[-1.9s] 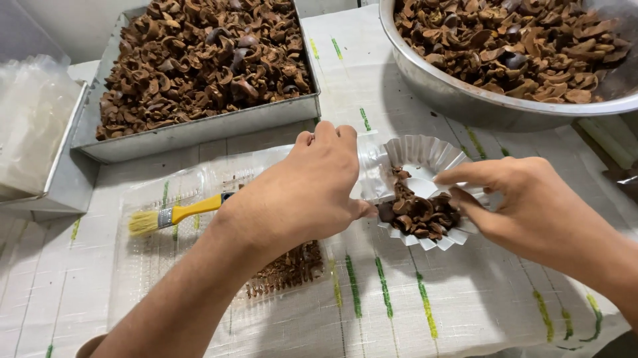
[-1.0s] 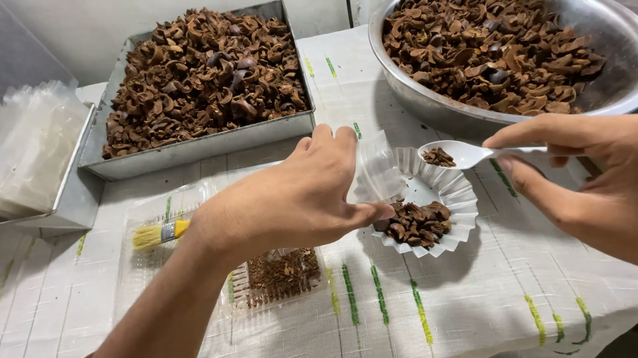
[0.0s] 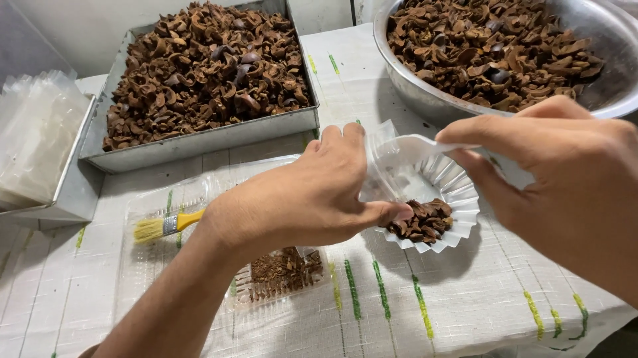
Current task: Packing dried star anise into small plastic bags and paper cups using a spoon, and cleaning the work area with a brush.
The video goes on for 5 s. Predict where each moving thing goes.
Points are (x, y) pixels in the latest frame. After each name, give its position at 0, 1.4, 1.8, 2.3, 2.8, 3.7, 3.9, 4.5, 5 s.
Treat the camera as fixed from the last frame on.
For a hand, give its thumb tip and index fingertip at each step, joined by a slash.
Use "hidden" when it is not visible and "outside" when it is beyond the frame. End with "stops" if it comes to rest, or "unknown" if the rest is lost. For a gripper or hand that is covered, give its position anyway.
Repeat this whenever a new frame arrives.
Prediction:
white plastic spoon: (439, 147) (458, 192) (476, 172) (458, 159) (455, 160) (457, 161) (462, 155) (453, 146) (507, 139)
small clear plastic bag: (381, 169) (376, 171) (381, 174) (385, 175) (388, 176) (391, 177) (391, 176) (392, 160) (381, 131)
left hand: (409, 213)/(360, 199) (385, 215)/(358, 152) (389, 216)/(362, 163) (405, 224)/(364, 183) (405, 225)/(372, 180) (407, 226)/(371, 181) (408, 227)/(374, 185) (420, 211)/(389, 156) (409, 184)/(370, 113)
right hand: (452, 151)/(445, 138) (471, 210)/(450, 191) (491, 185)/(474, 168) (468, 169)/(458, 160) (467, 170)/(456, 159) (472, 168)/(460, 157) (474, 160)/(465, 148) (471, 148)/(463, 140) (517, 146)/(507, 134)

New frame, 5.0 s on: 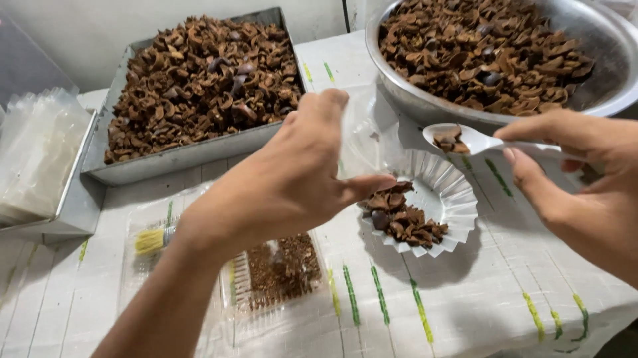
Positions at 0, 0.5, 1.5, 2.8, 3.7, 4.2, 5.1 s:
white plastic spoon: (493, 143) (464, 196) (432, 180) (407, 191) (389, 166) (400, 144) (397, 148)
small clear plastic bag: (369, 139) (306, 84) (379, 188) (347, 185) (325, 178) (333, 165) (345, 173)
left hand: (396, 191)/(359, 122) (347, 82)/(333, 52) (413, 223)/(378, 221) (356, 215)/(329, 178) (338, 206)/(308, 182) (357, 194)/(325, 179) (367, 198)/(328, 184)
right hand: (504, 151)/(494, 139) (480, 209)/(472, 205) (455, 185)/(439, 169) (421, 207)/(400, 189) (393, 177)/(385, 171) (405, 153)/(404, 146) (407, 155)/(402, 145)

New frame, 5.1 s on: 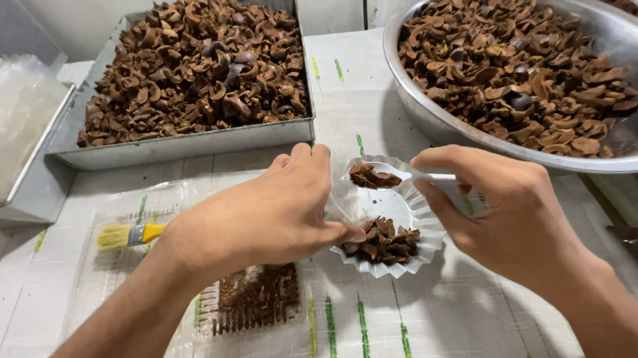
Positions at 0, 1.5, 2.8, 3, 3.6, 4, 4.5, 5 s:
white plastic spoon: (411, 176) (456, 161) (461, 164) (463, 165) (456, 166) stops
small clear plastic bag: (344, 197) (360, 188) (363, 192) stops
left hand: (367, 233)/(323, 206) (380, 233)/(341, 199) (393, 242)/(357, 200) (393, 240)/(354, 201) (394, 247)/(347, 206) (389, 244)/(353, 206) (394, 245)/(357, 209) (393, 245)/(347, 205)
right hand: (421, 187)/(417, 173) (518, 134)/(484, 143) (516, 139)/(491, 152) (516, 139)/(496, 155) (505, 140)/(478, 150) stops

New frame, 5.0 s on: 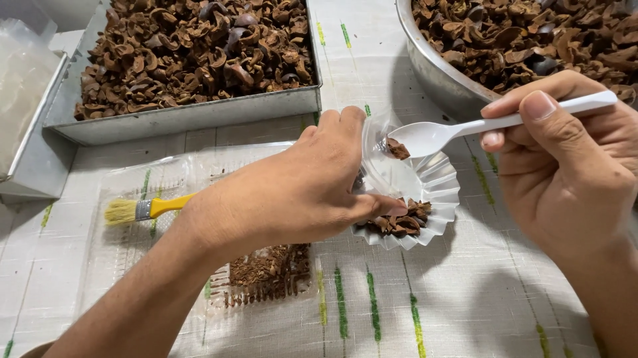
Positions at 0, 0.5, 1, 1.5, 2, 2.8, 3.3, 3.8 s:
white plastic spoon: (478, 126) (486, 143) (451, 181) (427, 176) (425, 168) (432, 161) (469, 132) (478, 121)
small clear plastic bag: (376, 157) (340, 177) (350, 179) (349, 179) (350, 176) (312, 133) (333, 150) (366, 160)
left hand: (407, 211)/(359, 171) (343, 220)/(318, 181) (347, 229)/(334, 160) (348, 226)/(325, 163) (356, 221)/(328, 170) (335, 183)/(289, 142) (356, 195)/(307, 158) (396, 211)/(347, 177)
right hand: (533, 95)/(502, 110) (510, 125)/(488, 137) (452, 153)/(445, 179) (435, 151)/(426, 167) (448, 134)/(438, 159) (466, 119)/(442, 143) (523, 94)/(493, 106) (545, 91)/(507, 100)

